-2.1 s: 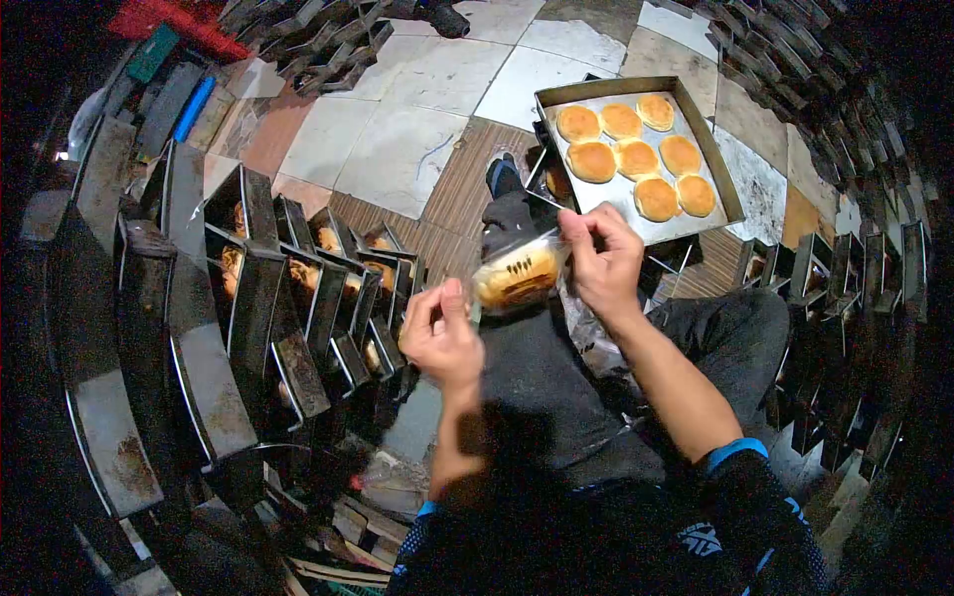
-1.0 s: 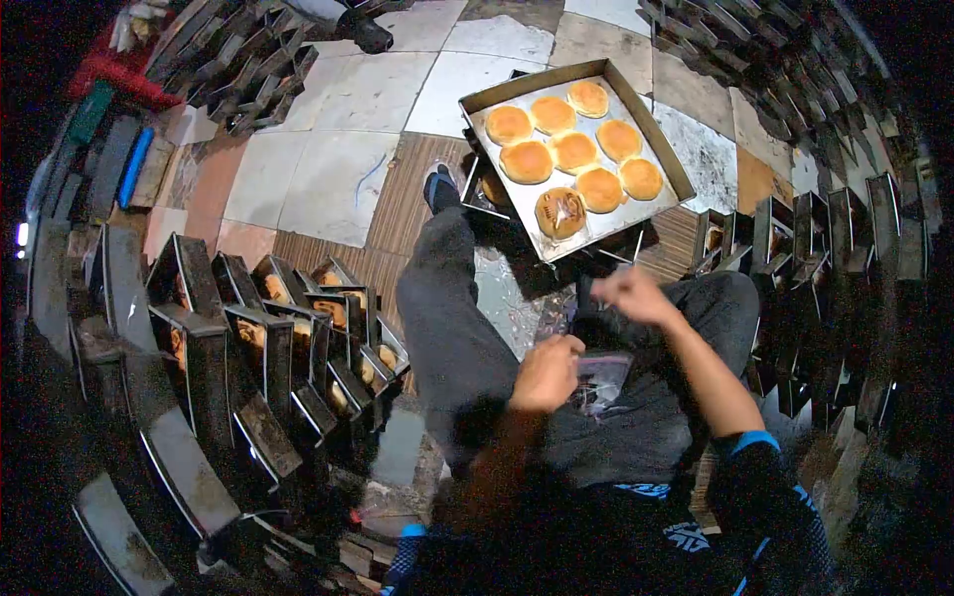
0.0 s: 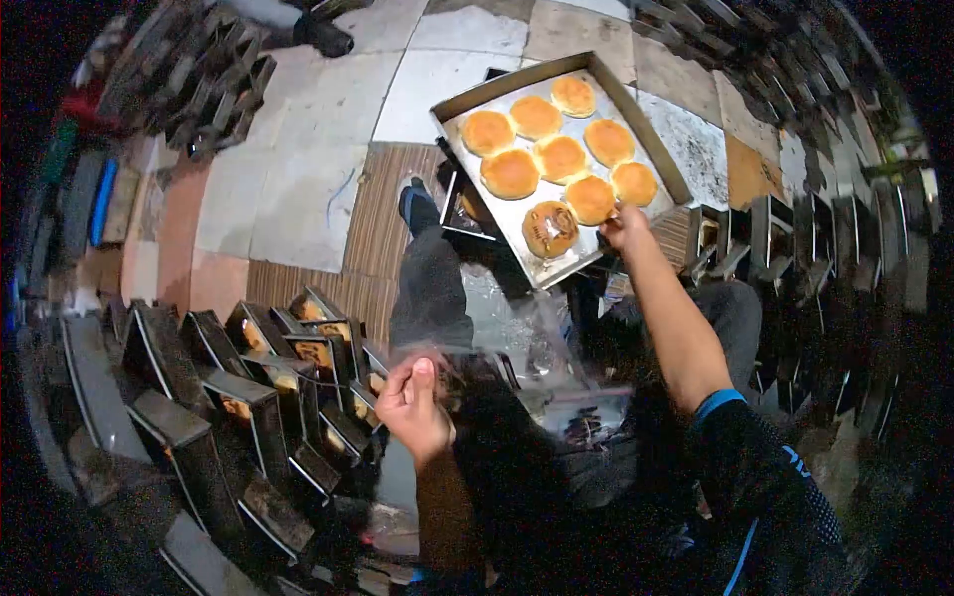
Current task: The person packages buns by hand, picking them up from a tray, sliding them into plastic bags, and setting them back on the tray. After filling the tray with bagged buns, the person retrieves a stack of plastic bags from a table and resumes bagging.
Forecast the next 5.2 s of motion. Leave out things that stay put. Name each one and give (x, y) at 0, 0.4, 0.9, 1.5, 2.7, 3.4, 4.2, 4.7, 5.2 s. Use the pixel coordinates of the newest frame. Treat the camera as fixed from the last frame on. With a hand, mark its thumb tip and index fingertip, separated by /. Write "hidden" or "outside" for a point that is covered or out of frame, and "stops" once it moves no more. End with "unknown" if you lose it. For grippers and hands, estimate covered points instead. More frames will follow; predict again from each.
round golden bun: (589, 198) (594, 197) (597, 407) (521, 475) (525, 476) (483, 406) (594, 199) stops
clear plastic bag: (499, 372) (543, 367) (513, 360) (479, 377) (519, 445) (486, 400) (594, 199) stops
clear plastic bag: hidden hidden hidden hidden hidden hidden hidden (622, 409) (507, 366)
left hand: (419, 361)/(423, 361) (422, 358)/(430, 361) (465, 396)/(458, 381) outside/(574, 502) (464, 558)/(452, 554) (453, 496)/(441, 486) (586, 393)/(562, 362) (598, 409)/(585, 398) (428, 355)/(429, 355)
right hand: (612, 202)/(606, 203) (624, 201)/(617, 206) (648, 431)/(626, 378) (590, 580)/outside (616, 528)/(623, 532) (540, 417)/(547, 432) (627, 227)/(632, 233) (675, 381)/(670, 374) (654, 190)/(646, 199)

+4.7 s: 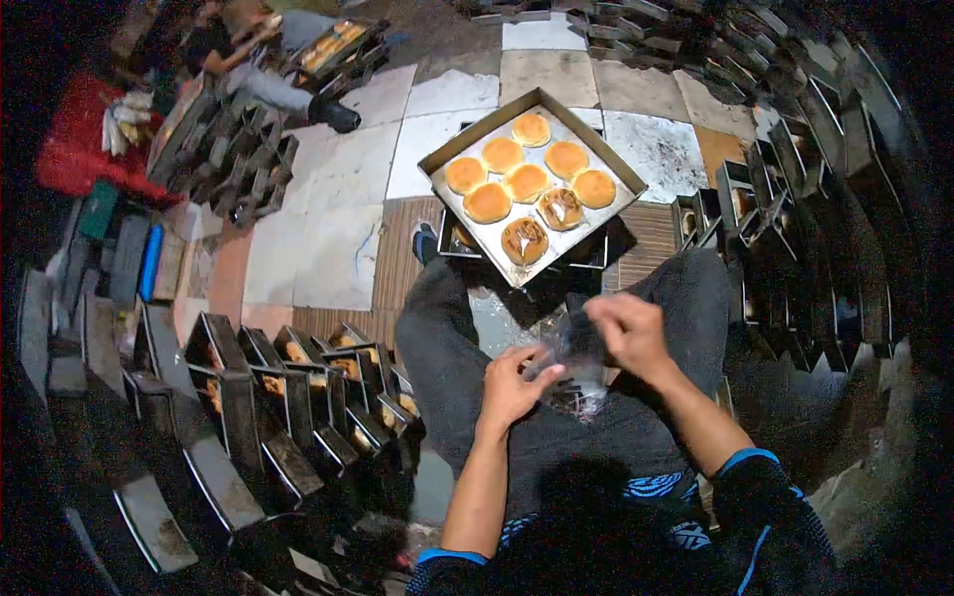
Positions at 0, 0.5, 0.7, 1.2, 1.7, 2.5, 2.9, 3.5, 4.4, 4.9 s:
round golden bun: (595, 188) (595, 188) (596, 188) (571, 220) (451, 359) (406, 356) (511, 394) (445, 351) (529, 276) (596, 190)
clear plastic bag: (566, 350) (472, 340) (493, 345) (474, 310) (377, 333) (414, 356) (514, 386) (452, 350) (531, 277) (596, 190)
left hand: (551, 358)/(542, 352) (407, 320)/(409, 322) (411, 320)/(411, 323) (409, 306)/(415, 308) (401, 384)/(426, 306) (364, 385)/(399, 333) (448, 396)/(443, 386) (406, 362)/(398, 362) (473, 333)/(463, 327) (547, 358)/(542, 368)
right hand: (598, 311)/(594, 306) (601, 185)/(599, 196) (612, 171)/(602, 176) (604, 202)/(583, 197) (499, 430)/(455, 397) (553, 473)/(548, 459) (520, 369)/(518, 357) (438, 324)/(440, 323) (527, 253)/(540, 252) (569, 362)/(570, 358)

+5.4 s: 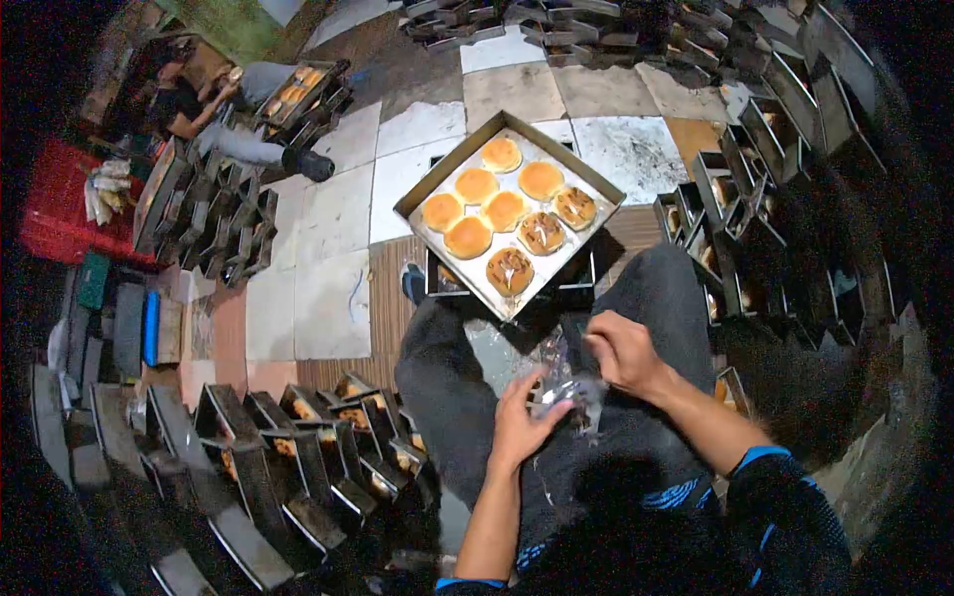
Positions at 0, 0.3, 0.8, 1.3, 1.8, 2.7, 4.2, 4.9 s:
round golden bun: (541, 180) (541, 180) (541, 180) (540, 183) (535, 249) (420, 417) (441, 412) (455, 443)
clear plastic bag: (563, 375) (549, 371) (534, 360) (472, 352) (473, 327) (432, 393) (449, 413) (458, 443)
left hand: (562, 400)/(542, 373) (542, 379)/(526, 368) (467, 356)/(471, 351) (395, 343)/(403, 348) (403, 332)/(406, 331) (405, 474)/(404, 405) (405, 446)/(401, 442) (414, 470)/(418, 473)
right hand: (592, 342)/(595, 332) (563, 373)/(559, 352) (563, 309)/(556, 306) (512, 170)/(522, 171) (547, 231)/(537, 237) (487, 494)/(437, 479) (463, 399)/(462, 389) (484, 415)/(486, 403)

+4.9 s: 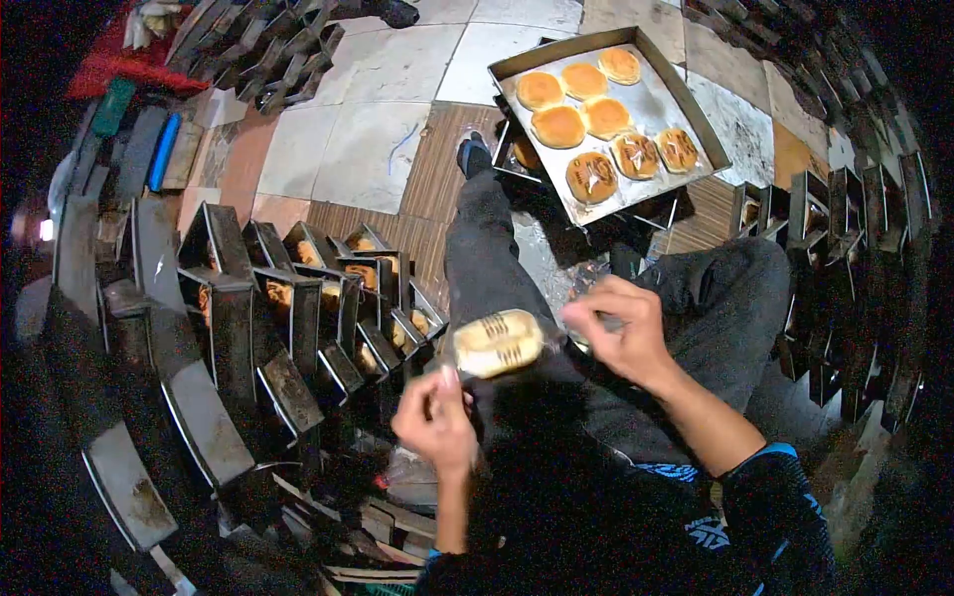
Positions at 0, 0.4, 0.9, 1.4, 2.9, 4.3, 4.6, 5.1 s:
round golden bun: (498, 343) (597, 176) (657, 99) stops
round golden bun: (607, 118) (607, 118) (607, 118) (607, 118) (640, 115) (473, 300) (585, 359) (500, 303)
clear plastic bag: (498, 343) (597, 176) (657, 99) stops
clear plastic bag: hidden hidden (616, 324) (627, 336) (528, 243) (480, 312) (583, 361) (501, 311)
left hand: (450, 365)/(451, 368) (593, 289)/(563, 256) (603, 323)/(597, 303) (619, 339)/(613, 331) (441, 230)/(452, 241) (418, 320)/(483, 263) (522, 364)/(526, 316) (456, 333)/(451, 322)
right hand: (563, 323)/(567, 309) (613, 149)/(613, 161) (615, 303)/(617, 308) (648, 341)/(648, 322) (664, 104)/(658, 111) (621, 466)/(615, 443) (614, 354)/(621, 337) (554, 298)/(557, 289)

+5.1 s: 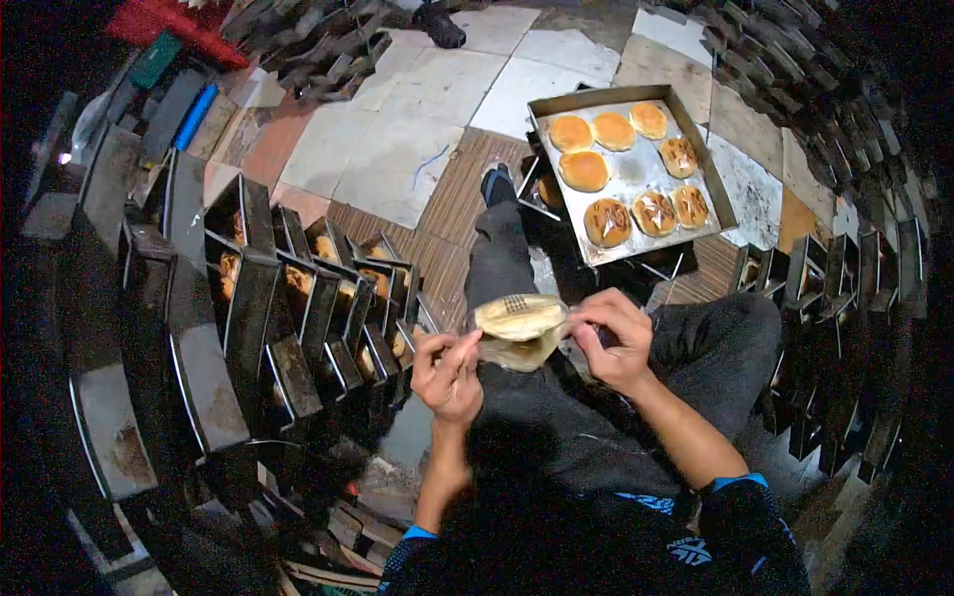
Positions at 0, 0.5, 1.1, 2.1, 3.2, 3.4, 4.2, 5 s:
round golden bun: (520, 320) (522, 344) (566, 259) (648, 164) stops
round golden bun: (583, 170) (583, 170) (583, 170) (583, 170) (607, 283) (611, 324) (530, 419) (487, 291)
clear plastic bag: (520, 328) (526, 346) (566, 261) (648, 164) stops
clear plastic bag: hidden hidden hidden (594, 301) (517, 303) (535, 294) (451, 366) (482, 295)
left hand: (475, 342)/(473, 331) (472, 385)/(466, 377) (540, 299)/(529, 288) (544, 271)/(544, 268) (461, 271)/(465, 273) (484, 288)/(486, 278) (459, 555)/(517, 373) (452, 313)/(503, 267)
right hand: (571, 322)/(574, 314) (573, 339)/(578, 362) (587, 241)/(589, 232) (678, 276)/(668, 269) (648, 280)/(625, 252) (653, 367)/(641, 311) (608, 498)/(582, 502) (626, 494)/(617, 476)

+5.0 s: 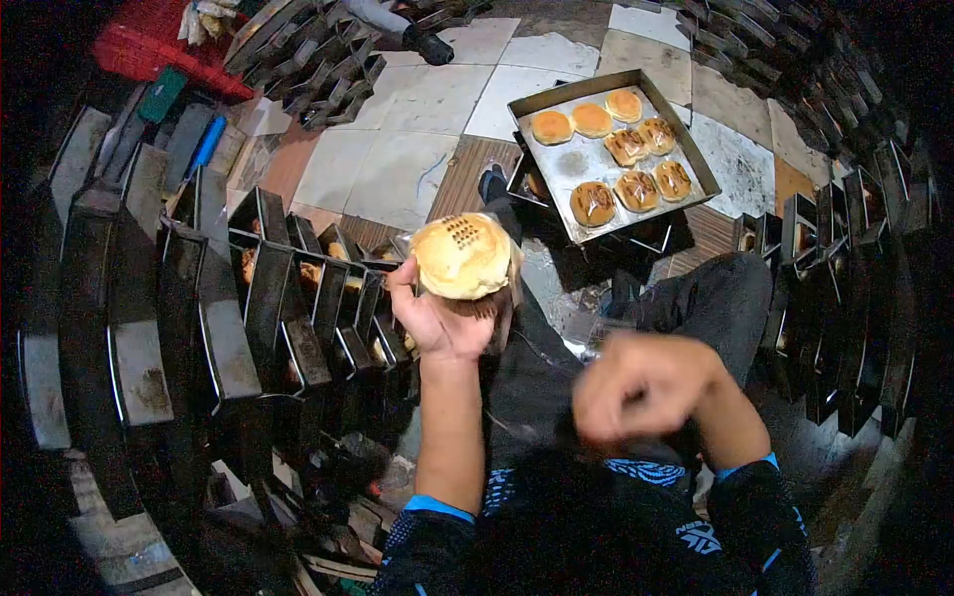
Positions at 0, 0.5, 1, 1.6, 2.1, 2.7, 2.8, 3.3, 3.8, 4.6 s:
round golden bun: (464, 256) (526, 325) (493, 284) (485, 338) (568, 169) (570, 157) stops
round golden bun: (625, 104) (625, 104) (625, 104) (625, 104) (625, 104) (625, 104) (625, 104) (618, 101) (648, 101) (509, 245)
clear plastic bag: (465, 265) (528, 322) (499, 289) (486, 341) (569, 169) (570, 157) stops
clear plastic bag: hidden hidden hidden hidden hidden (616, 289) (611, 270) (526, 258) (526, 235) (510, 255)
left hand: (420, 259)/(462, 222) (470, 317)/(464, 309) (459, 290)/(452, 284) (441, 345)/(439, 349) (593, 289)/(563, 263) (587, 298)/(580, 286) (551, 264)/(551, 259) (448, 240)/(454, 251) (458, 235)/(463, 238) (475, 258)/(508, 218)
right hand: (586, 413)/(576, 396) (569, 295)/(570, 281) (501, 270)/(505, 264) (534, 316)/(536, 307) (589, 164)/(597, 172) (652, 262)/(649, 257) (655, 243)/(651, 237) (610, 110)/(615, 102) (653, 85)/(646, 88) (550, 347)/(528, 298)

